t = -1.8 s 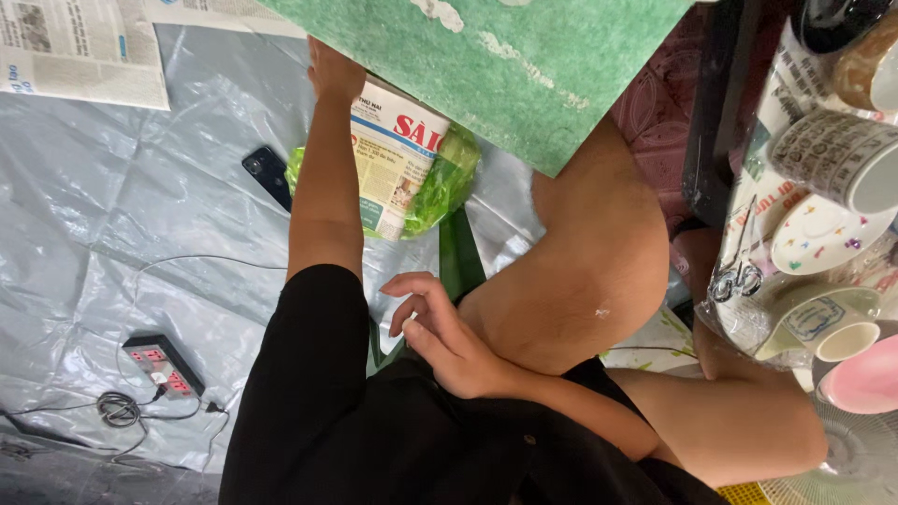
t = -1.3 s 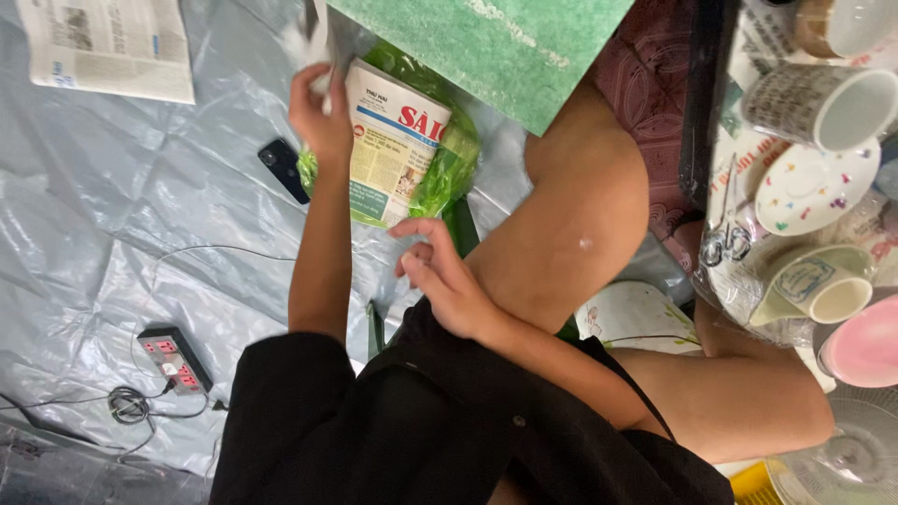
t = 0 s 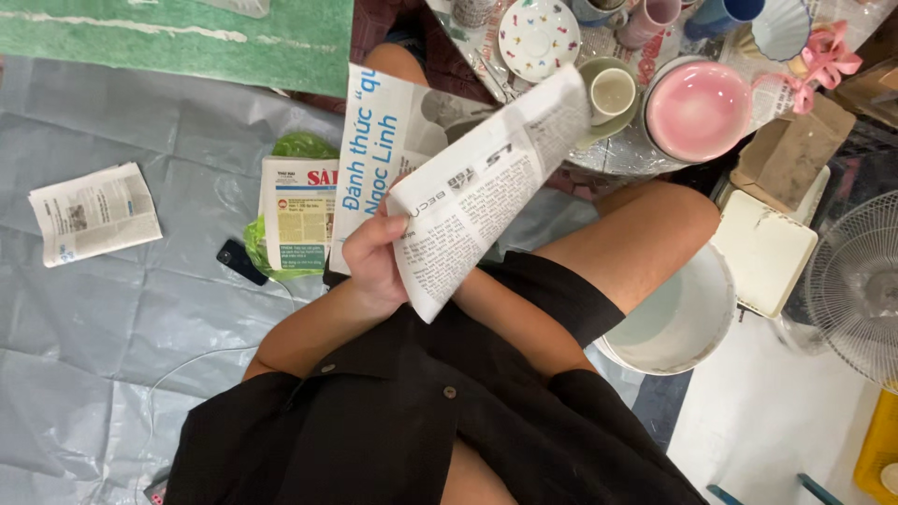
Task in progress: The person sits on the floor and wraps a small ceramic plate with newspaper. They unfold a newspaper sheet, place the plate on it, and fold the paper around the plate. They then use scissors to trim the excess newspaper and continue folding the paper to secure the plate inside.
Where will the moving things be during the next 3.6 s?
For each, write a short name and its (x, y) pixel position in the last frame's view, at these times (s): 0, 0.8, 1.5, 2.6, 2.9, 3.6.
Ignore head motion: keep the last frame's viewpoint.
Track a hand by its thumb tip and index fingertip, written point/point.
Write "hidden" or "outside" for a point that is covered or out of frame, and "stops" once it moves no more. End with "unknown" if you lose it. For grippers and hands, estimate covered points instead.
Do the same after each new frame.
newspaper sheet with blue headline: (456, 182) (540, 208) (407, 153) (365, 142) (358, 148) (291, 123)
left hand: (394, 220)/(431, 172) (438, 227)/(462, 186) (323, 203)/(322, 177) (281, 165)/(292, 164) (276, 168)/(289, 166) (274, 164)/(280, 160)
right hand: (455, 223)/(430, 174) (492, 217)/(478, 177) (488, 160)/(486, 152) (477, 189)/(472, 198) (487, 182)/(481, 188) (499, 171)/(504, 167)

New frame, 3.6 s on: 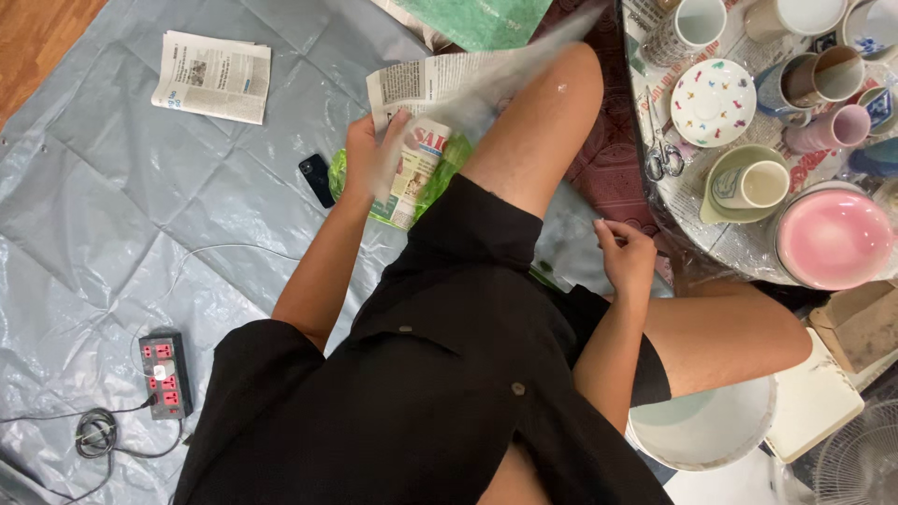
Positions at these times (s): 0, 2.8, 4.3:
newspaper sheet with blue headline: (446, 87) (424, 97) (563, 252)
left hand: (407, 114)/(412, 113) (442, 117)/(434, 94) (513, 186)/(501, 182)
right hand: (597, 222)/(601, 220) outside (660, 296)/(608, 292)

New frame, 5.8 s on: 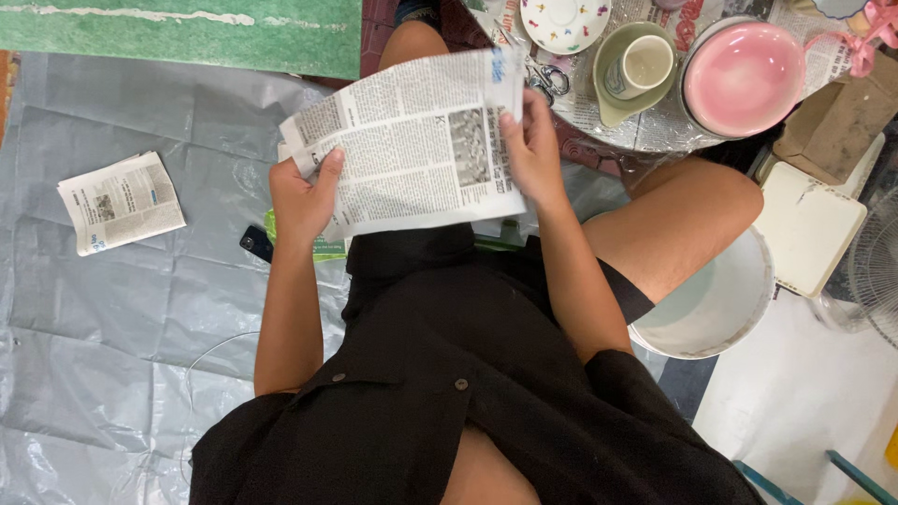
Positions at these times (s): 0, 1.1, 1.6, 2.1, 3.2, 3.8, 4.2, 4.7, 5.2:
newspaper sheet with blue headline: (410, 144) (464, 161) (305, 117) (289, 100) (391, 198) (342, 203) (282, 153) (395, 128) (362, 176)
small brown ceramic dish with white inside: hidden hidden hidden hidden (444, 213) (482, 154) (473, 153) (499, 148) (442, 144)
left hand: (338, 154)/(338, 145) (371, 155)/(369, 142) (366, 148)/(359, 130) (358, 153)/(350, 128) (345, 199)/(348, 169) (380, 178)/(384, 157) (397, 172)/(400, 146) (407, 172)/(406, 140) (399, 203)/(401, 167)

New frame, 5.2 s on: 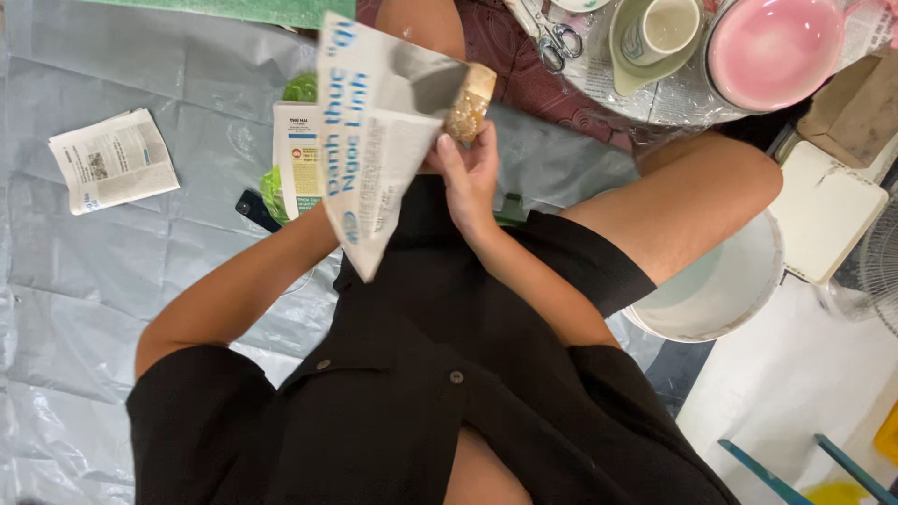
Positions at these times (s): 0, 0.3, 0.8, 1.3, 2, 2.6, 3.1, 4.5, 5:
newspaper sheet with blue headline: (382, 133) (375, 124) (379, 139) (399, 128) (406, 128) (418, 130) (392, 140) (412, 139) (438, 133)
small brown ceramic dish with white inside: (470, 102) (467, 67) (418, 34) (526, 72) (524, 121) (558, 169) (559, 141) (409, 146) (415, 142)
left hand: (420, 165)/(424, 125) (397, 160)/(400, 116) (423, 176)/(408, 112) (453, 181)/(457, 123) (446, 159)/(434, 101) (448, 160)/(435, 101) (457, 186)/(473, 149) (338, 140)/(335, 122) (404, 181)/(396, 163)
right hand: (446, 139)/(456, 122) (440, 124)/(440, 112) (403, 104)/(420, 74) (522, 104)/(527, 112) (467, 175)/(509, 121) (511, 196)/(533, 161) (552, 167)/(551, 166) (417, 193)/(421, 174) (417, 190)/(403, 154)

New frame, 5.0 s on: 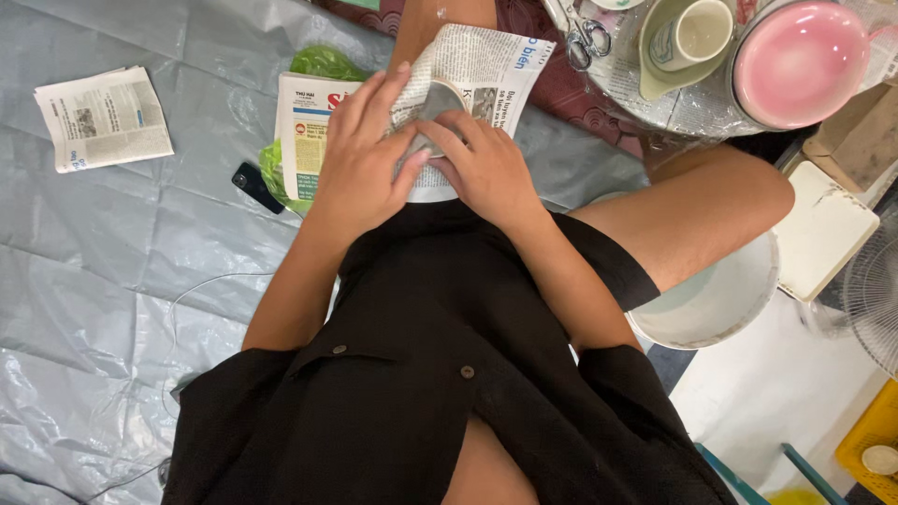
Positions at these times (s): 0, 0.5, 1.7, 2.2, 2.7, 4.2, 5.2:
newspaper sheet with blue headline: (460, 105) (458, 107) (455, 100) (450, 113) (481, 117) (454, 118) (440, 159)
left hand: (421, 153)/(414, 134) (403, 114)/(393, 88) (418, 165)/(426, 129) (403, 183)/(434, 147) (432, 168)/(418, 154) (431, 138)/(423, 102) (421, 144)/(433, 118)
right hand: (433, 164)/(422, 124) (432, 166)/(420, 131) (436, 167)/(431, 149) (478, 149)/(489, 133) (520, 161)/(506, 147) (437, 198)/(435, 164) (456, 199)/(445, 152)

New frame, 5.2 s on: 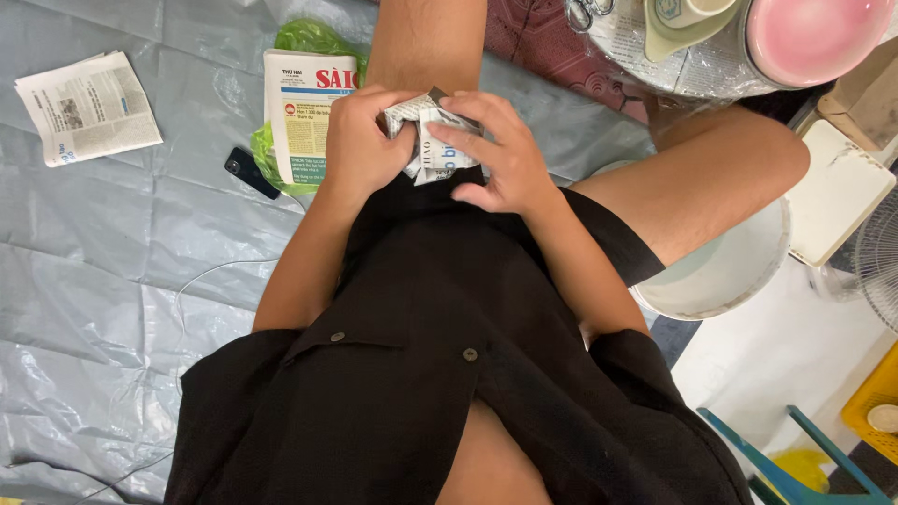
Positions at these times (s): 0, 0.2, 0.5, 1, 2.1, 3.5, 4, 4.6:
newspaper sheet with blue headline: (432, 136) (426, 135) (428, 139) (430, 154) (433, 130) hidden hidden hidden
left hand: (412, 120)/(424, 92) (410, 119)/(418, 92) (423, 134)/(417, 75) (419, 121)/(434, 89) (414, 102)/(414, 74) outside outside (234, 151)/(213, 142)
right hand: (450, 178)/(438, 128) (445, 147)/(427, 120) (451, 127)/(446, 110) (432, 134)/(432, 109) (441, 92)/(434, 64) (466, 71)/outside (422, 110)/(400, 48) (320, 220)/(291, 183)

